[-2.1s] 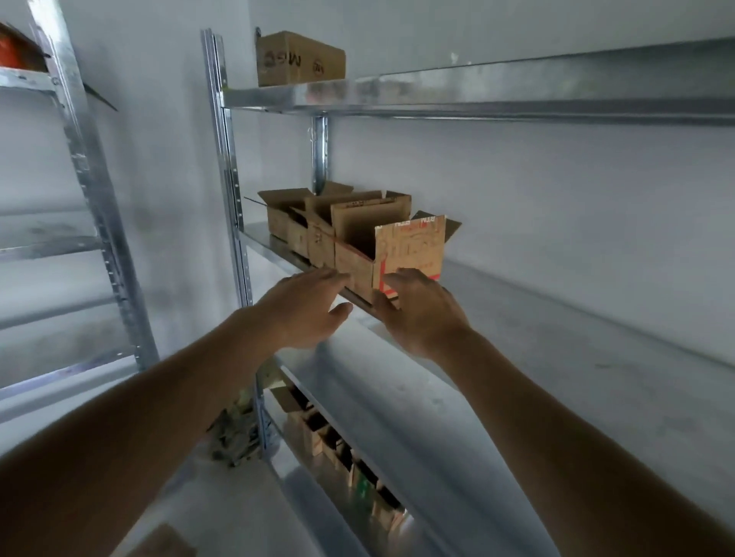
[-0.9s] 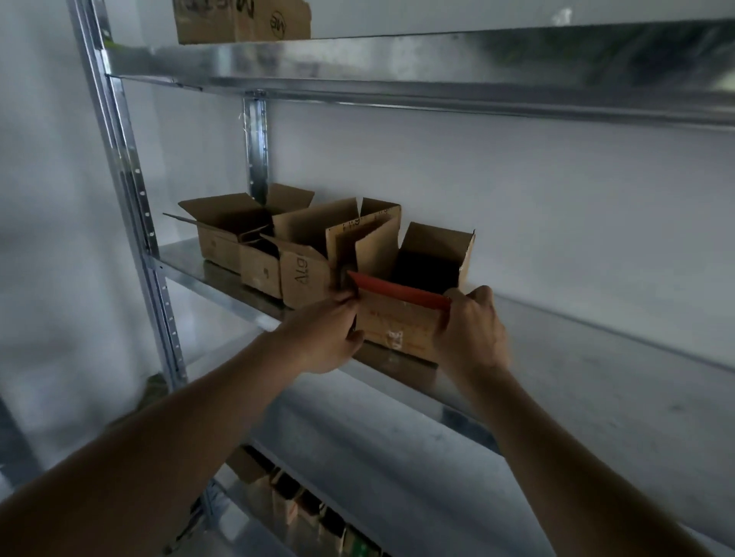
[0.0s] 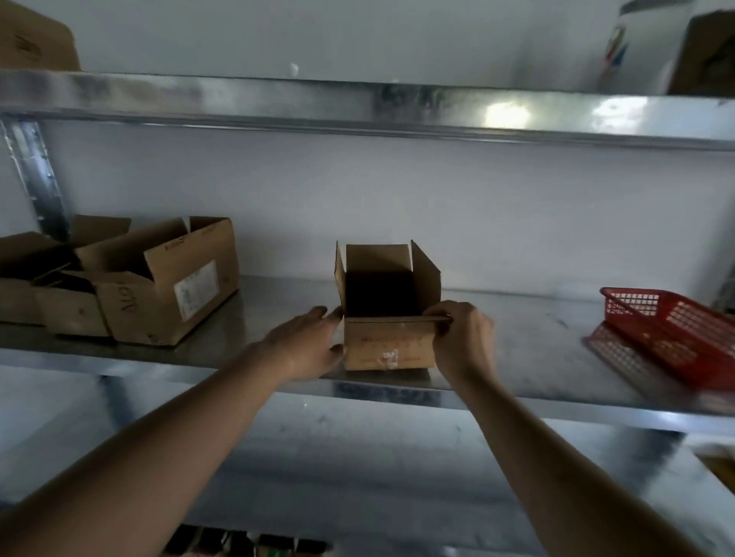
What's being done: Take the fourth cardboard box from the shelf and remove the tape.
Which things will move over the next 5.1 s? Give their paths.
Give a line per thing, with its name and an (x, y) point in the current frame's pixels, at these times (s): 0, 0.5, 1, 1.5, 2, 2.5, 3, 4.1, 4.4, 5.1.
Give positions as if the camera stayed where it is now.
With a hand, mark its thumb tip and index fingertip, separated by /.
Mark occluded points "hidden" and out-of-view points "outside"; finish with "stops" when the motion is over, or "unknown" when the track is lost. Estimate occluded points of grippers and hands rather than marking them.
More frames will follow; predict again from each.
small cardboard box with red print: (388, 312) (510, 317) (543, 319) (542, 314) (538, 297) (524, 284) (530, 341) (530, 341) (529, 340) (524, 338)
left hand: (348, 345)/(352, 305) (476, 346)/(464, 310) (516, 347)/(497, 331) (498, 357)/(478, 343) (495, 310)/(493, 297) (531, 261)/(530, 220) (554, 339)/(570, 314) (553, 319)/(567, 316) (554, 315)/(567, 314) (548, 315)/(559, 311)
right hand: (451, 327)/(427, 313) (578, 337)/(555, 320) (596, 286)/(565, 272) (537, 344)/(527, 297) (535, 313)/(542, 268) (577, 271)/(550, 263) (596, 341)/(605, 341) (595, 331)/(587, 333) (605, 330)/(605, 331) (576, 338)/(585, 346)

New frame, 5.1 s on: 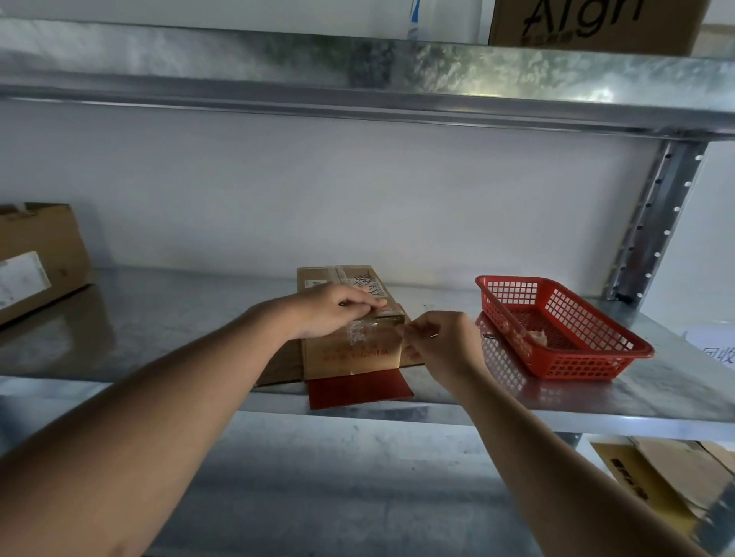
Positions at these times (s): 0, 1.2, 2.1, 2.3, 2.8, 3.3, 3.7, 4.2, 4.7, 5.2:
small cardboard box with red print: (350, 330) (350, 329) (311, 335) (312, 330) (310, 325) (303, 320) stops
left hand: (371, 304)/(388, 300) (358, 305)/(382, 299) (332, 300)/(336, 292) (315, 292)/(327, 285) (315, 286)/(337, 281) stops
right hand: (400, 329)/(406, 337) (405, 323)/(398, 314) (320, 327)/(318, 310) (287, 337)/(288, 316) (312, 332)/(308, 318) (329, 325)/(317, 325) (322, 319)/(314, 326) (310, 333)/(301, 313) (345, 301)/(340, 303) (311, 315)/(300, 299)

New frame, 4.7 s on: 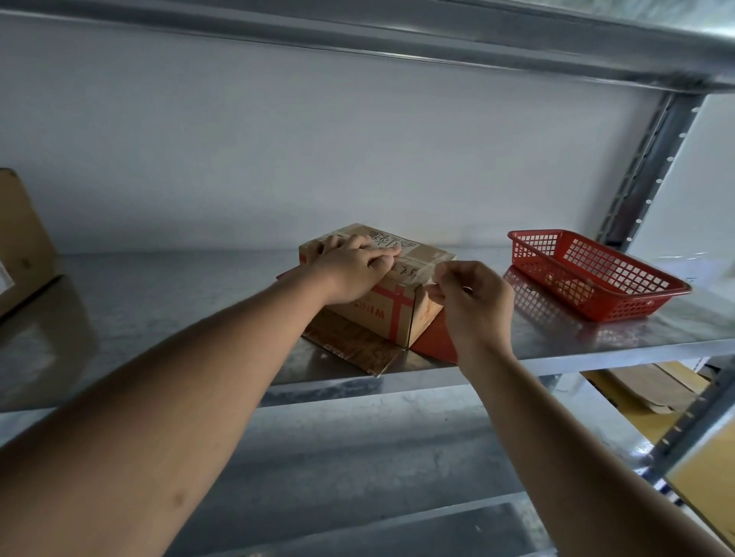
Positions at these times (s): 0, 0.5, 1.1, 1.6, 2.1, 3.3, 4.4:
small cardboard box with red print: (374, 289) (376, 291) (370, 291) (372, 290) (373, 289) (390, 288) (408, 286)
left hand: (389, 251)/(399, 247) (387, 251)/(400, 246) (389, 254)/(401, 245) (388, 252)/(401, 246) (387, 253)/(400, 247) (428, 252)/(400, 259) (424, 256)/(412, 254)
right hand: (442, 267)/(441, 270) (414, 287)/(405, 270) (411, 297)/(405, 290) (430, 265)/(421, 266) (397, 285)/(394, 281) (449, 263)/(431, 253) (462, 257)/(461, 250)

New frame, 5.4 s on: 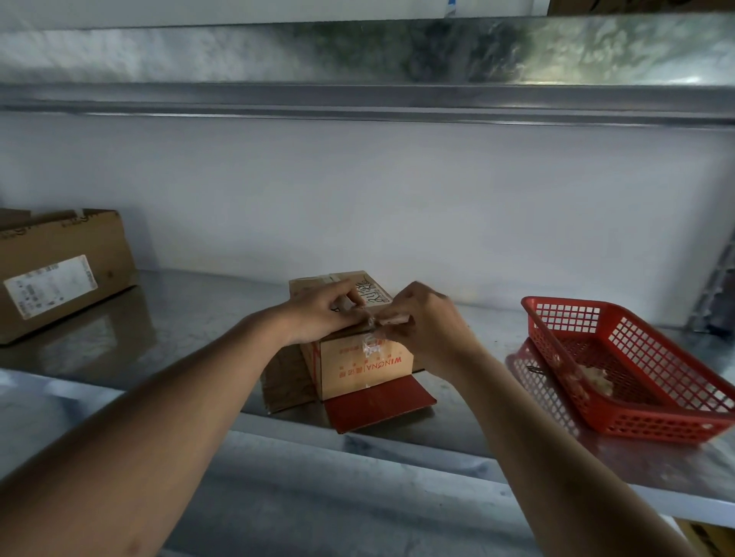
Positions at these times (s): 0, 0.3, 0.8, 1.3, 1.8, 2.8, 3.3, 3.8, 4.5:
small cardboard box with red print: (351, 339) (351, 340) (355, 338) (357, 336) (366, 333) (368, 331) (381, 335) (407, 341) (422, 340)
left hand: (371, 310)/(365, 308) (370, 311)/(365, 306) (369, 314)/(367, 306) (388, 310)/(370, 310) (394, 312)/(377, 307) (397, 313)/(380, 305) (409, 318)/(399, 304) (436, 324)/(423, 314) (450, 321)/(432, 309)
right hand: (377, 332)/(374, 307) (394, 321)/(383, 320) (430, 312)/(423, 315) (396, 330)/(385, 316) (427, 321)/(438, 307) (420, 324)/(415, 320) (439, 327)/(439, 315) (455, 326)/(441, 305) (489, 318)/(492, 320)

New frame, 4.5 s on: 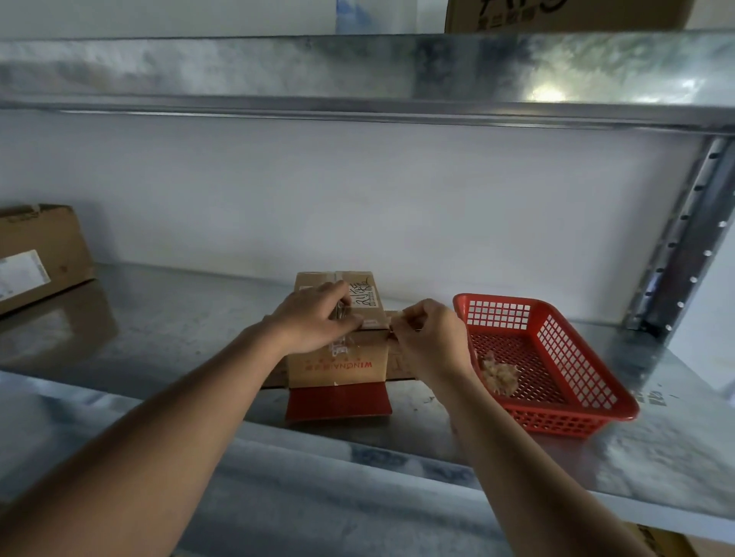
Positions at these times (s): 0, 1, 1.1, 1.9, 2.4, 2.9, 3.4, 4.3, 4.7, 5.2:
small cardboard box with red print: (338, 335) (353, 334) (353, 335) (380, 343) (384, 342) (326, 343) (286, 334) (268, 327) stops
left hand: (363, 317)/(353, 306) (379, 319)/(365, 309) (379, 318)/(366, 308) (411, 321)/(392, 311) (411, 317)/(394, 313) (352, 315)/(355, 301) (291, 329)/(301, 296) (295, 300)/(305, 289) (297, 302)/(305, 288) (290, 307)/(308, 294)
right hand: (399, 315)/(401, 318) (408, 316)/(399, 319) (398, 322)/(400, 321) (466, 324)/(459, 323) (489, 349)/(494, 342) (371, 339)/(365, 331) (351, 317)/(342, 283) (306, 343)/(307, 332) (310, 335)/(311, 339) (349, 331)/(337, 327)

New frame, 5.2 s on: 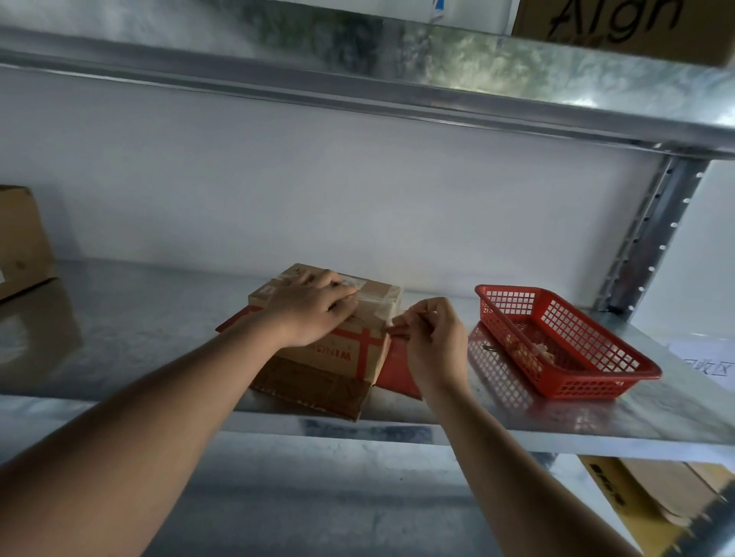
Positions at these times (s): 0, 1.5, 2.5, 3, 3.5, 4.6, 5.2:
small cardboard box with red print: (325, 326) (337, 328) (338, 328) (344, 328) (346, 328) (353, 325) (356, 326)
strip of clear packing tape: (386, 310) (379, 312) (402, 303) (435, 300) hidden hidden hidden
left hand: (357, 299)/(357, 286) (373, 308)/(362, 302) (373, 313)/(361, 298) (369, 314)/(363, 294) (382, 296)/(363, 305) (395, 312)/(365, 307) (386, 318)/(374, 308)
right hand: (419, 320)/(412, 316) (403, 321)/(390, 319) (389, 327)/(396, 301) (442, 303)/(436, 292) (387, 310)/(379, 287) (422, 291)/(397, 286) (404, 308)/(396, 287)

